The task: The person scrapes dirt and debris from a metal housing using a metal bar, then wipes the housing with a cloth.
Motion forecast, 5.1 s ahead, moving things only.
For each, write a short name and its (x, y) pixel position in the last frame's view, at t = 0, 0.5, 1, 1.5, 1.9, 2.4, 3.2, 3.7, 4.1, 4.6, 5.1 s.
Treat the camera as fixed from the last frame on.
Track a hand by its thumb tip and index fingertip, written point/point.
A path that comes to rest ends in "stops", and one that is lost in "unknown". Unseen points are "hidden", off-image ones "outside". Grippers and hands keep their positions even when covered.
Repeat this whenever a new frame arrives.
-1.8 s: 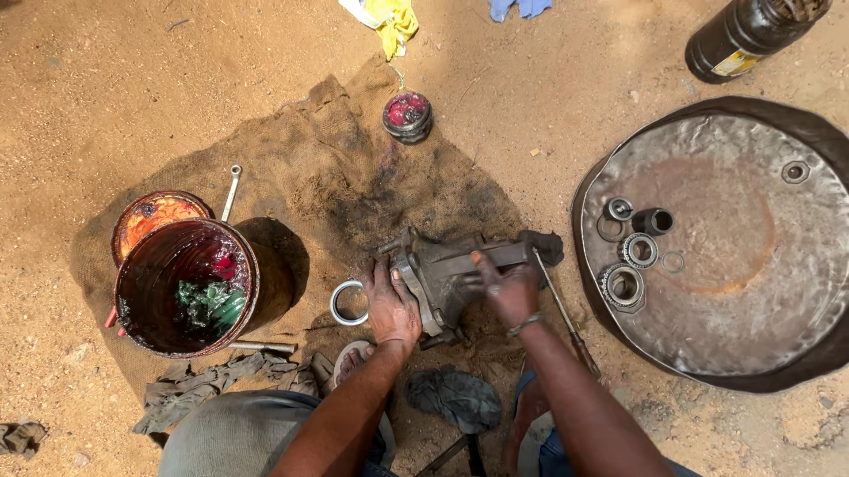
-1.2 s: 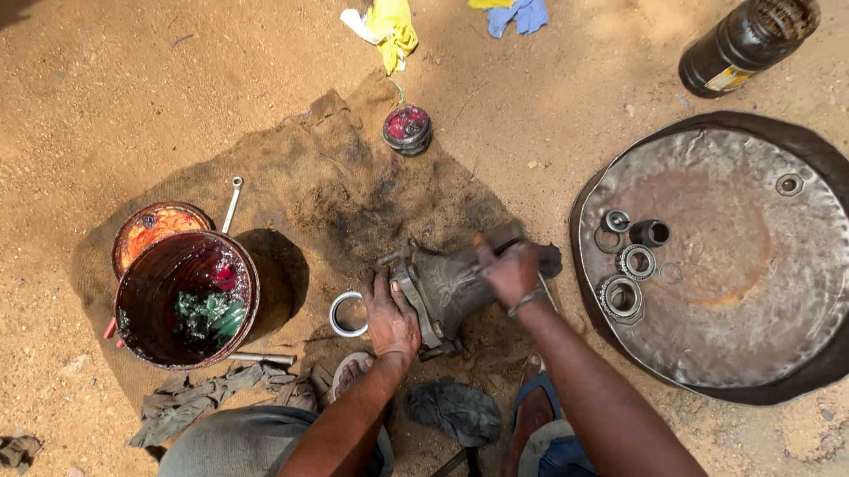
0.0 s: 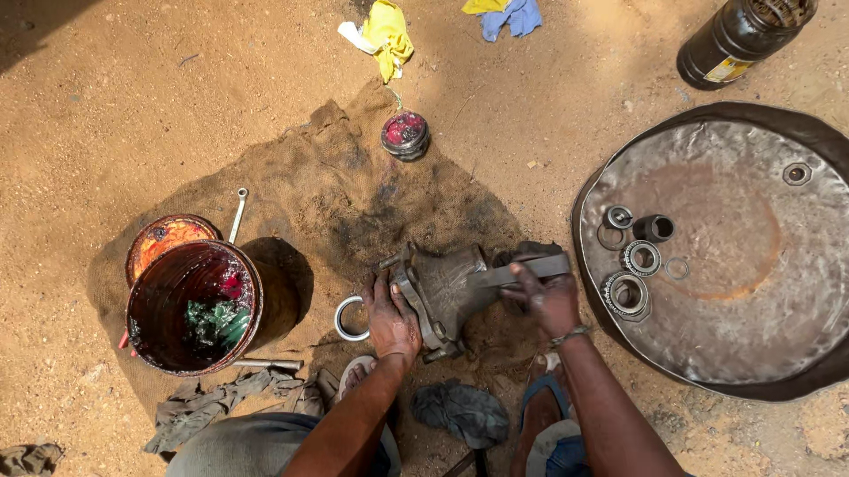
flat metal bar: (519, 272) (480, 279) (520, 280) (474, 291) (476, 268) (469, 276) (464, 284) (478, 300) (513, 309) (477, 341) (477, 341)
flanged metal hub housing: (436, 294) (437, 287) (436, 289) (440, 288) (438, 289) (437, 282) (438, 287) (440, 282) (451, 291) (454, 296) (449, 283)
grey wiping cloth: (460, 413) (460, 413) (460, 413) (460, 413) (460, 413) (460, 413) (460, 413) (460, 413) (460, 413) (457, 410) (490, 322)
right hand: (497, 268)/(503, 266) (492, 277)/(507, 259) (498, 280)/(502, 272) (479, 280)/(492, 266) (476, 261)/(484, 255) (473, 275)/(477, 270) (445, 286)/(442, 279) (449, 294)/(449, 284) (506, 295)/(502, 301) (467, 413)/(475, 380) (510, 336)/(516, 313)

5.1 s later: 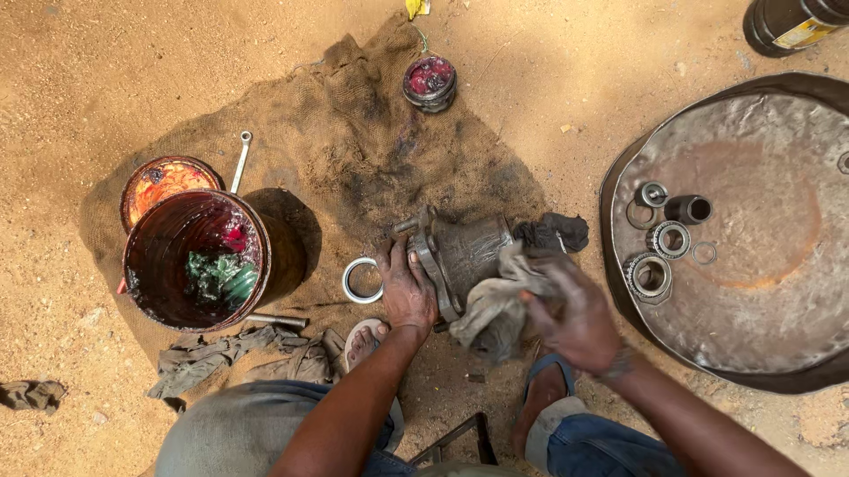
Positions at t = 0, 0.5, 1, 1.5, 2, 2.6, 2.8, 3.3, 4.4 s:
flanged metal hub housing: (458, 260) (448, 288) (456, 275) (450, 273) (458, 272) (456, 258) (457, 271) (454, 274) (462, 257)
grey wiping cloth: (503, 305) (485, 297) (476, 273) (445, 249) (472, 282) (436, 264) (471, 264) (447, 223) (481, 297)
right hand: (517, 318)/(525, 295) (466, 245)/(477, 244) (482, 298)/(471, 263) (442, 253)/(443, 247) (482, 305)/(492, 285) (436, 275)/(437, 263) (462, 274)/(456, 255) (434, 223)/(442, 213) (475, 307)/(469, 287)

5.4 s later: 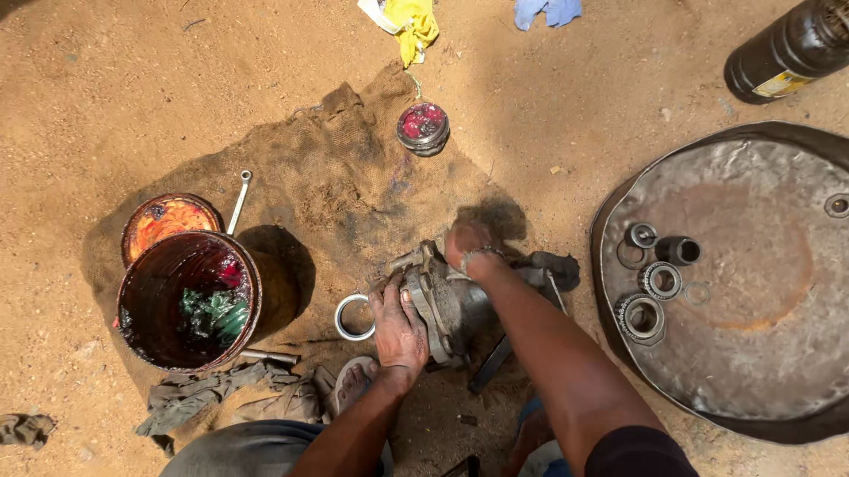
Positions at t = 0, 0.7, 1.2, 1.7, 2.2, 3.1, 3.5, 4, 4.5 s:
flanged metal hub housing: (454, 303) (450, 303) (447, 297) (441, 298) (460, 285) (454, 288) (454, 287) (466, 290) (488, 333)
grey wiping cloth: (466, 256) (439, 254) (468, 264) (476, 288) (462, 323) (494, 328) (448, 256) (478, 258) (528, 337)
left hand: (405, 292)/(399, 277) (403, 284)/(396, 269) (405, 287)/(398, 270) (392, 289)/(390, 271) (407, 283)/(405, 265) (401, 287)/(397, 267) (405, 282)/(401, 264) (406, 282)/(403, 266) (499, 312)/(471, 259)
right hand: (449, 254)/(455, 254) (435, 228)/(438, 224) (479, 310)/(454, 287) (444, 256)/(443, 257) (468, 346)/(468, 328) (496, 323)/(497, 316) (448, 266)/(463, 268) (469, 249)/(470, 245) (529, 314)/(522, 313)

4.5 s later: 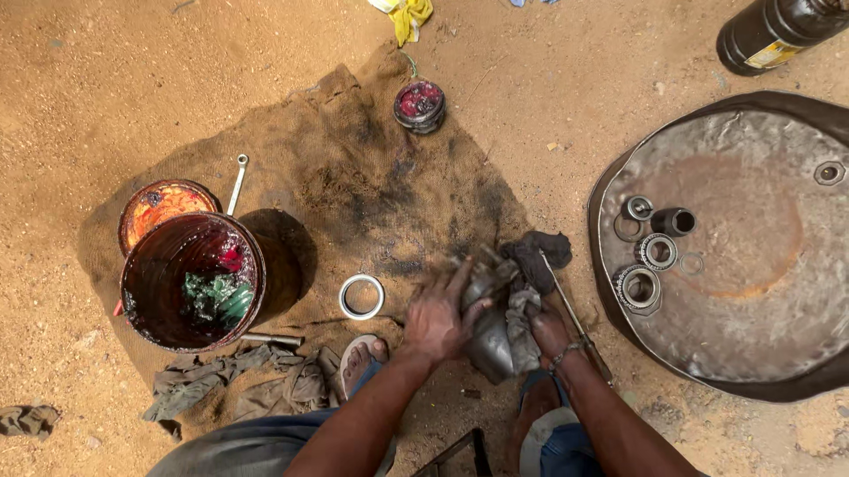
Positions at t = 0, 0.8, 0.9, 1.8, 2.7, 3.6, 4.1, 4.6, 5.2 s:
flanged metal hub housing: (484, 322) (438, 240) (434, 242) (433, 226) (439, 234) (429, 231) (442, 239) (450, 249) (442, 246)
grey wiping cloth: (524, 327) (459, 188) (464, 225) (500, 272) (448, 312) (460, 240) (425, 166) (443, 200) (413, 190)
left hand: (495, 302)/(468, 250) (429, 194)/(402, 182) (423, 194)/(398, 182) (419, 189)/(397, 177) (420, 190)/(403, 177) (410, 184)/(398, 180) (407, 177)/(390, 160) (450, 197)/(448, 187) (418, 212)/(410, 188)
right hand: (525, 305)/(519, 304) (469, 203)/(461, 182) (461, 249)/(457, 222) (501, 260)/(504, 260) (439, 331)/(445, 305) (469, 229)/(470, 223) (416, 196)/(408, 171) (478, 207)/(499, 194) (458, 208)/(474, 185)

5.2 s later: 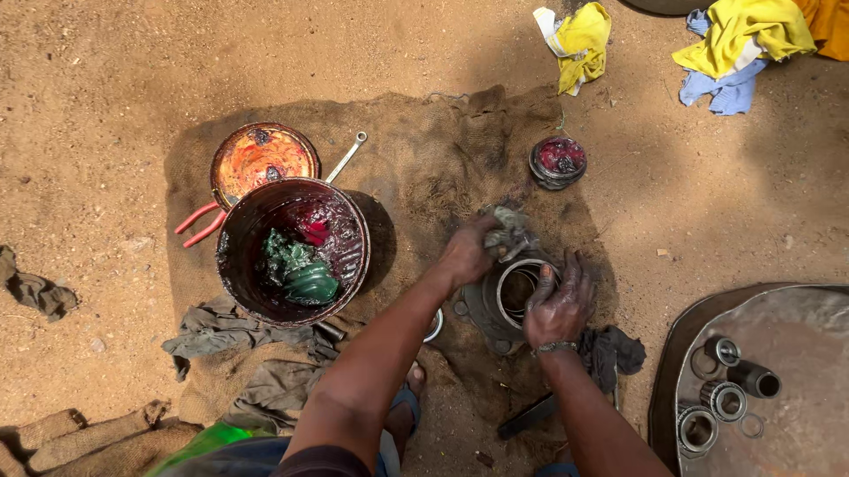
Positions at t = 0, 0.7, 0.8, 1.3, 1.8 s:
grey wiping cloth: (505, 232) (468, 251) (515, 222) (454, 220) (480, 225)
left hand: (501, 253)/(503, 228) (490, 269)/(483, 261) (515, 236)/(514, 226) (480, 242)/(489, 225) (501, 256)/(518, 239)

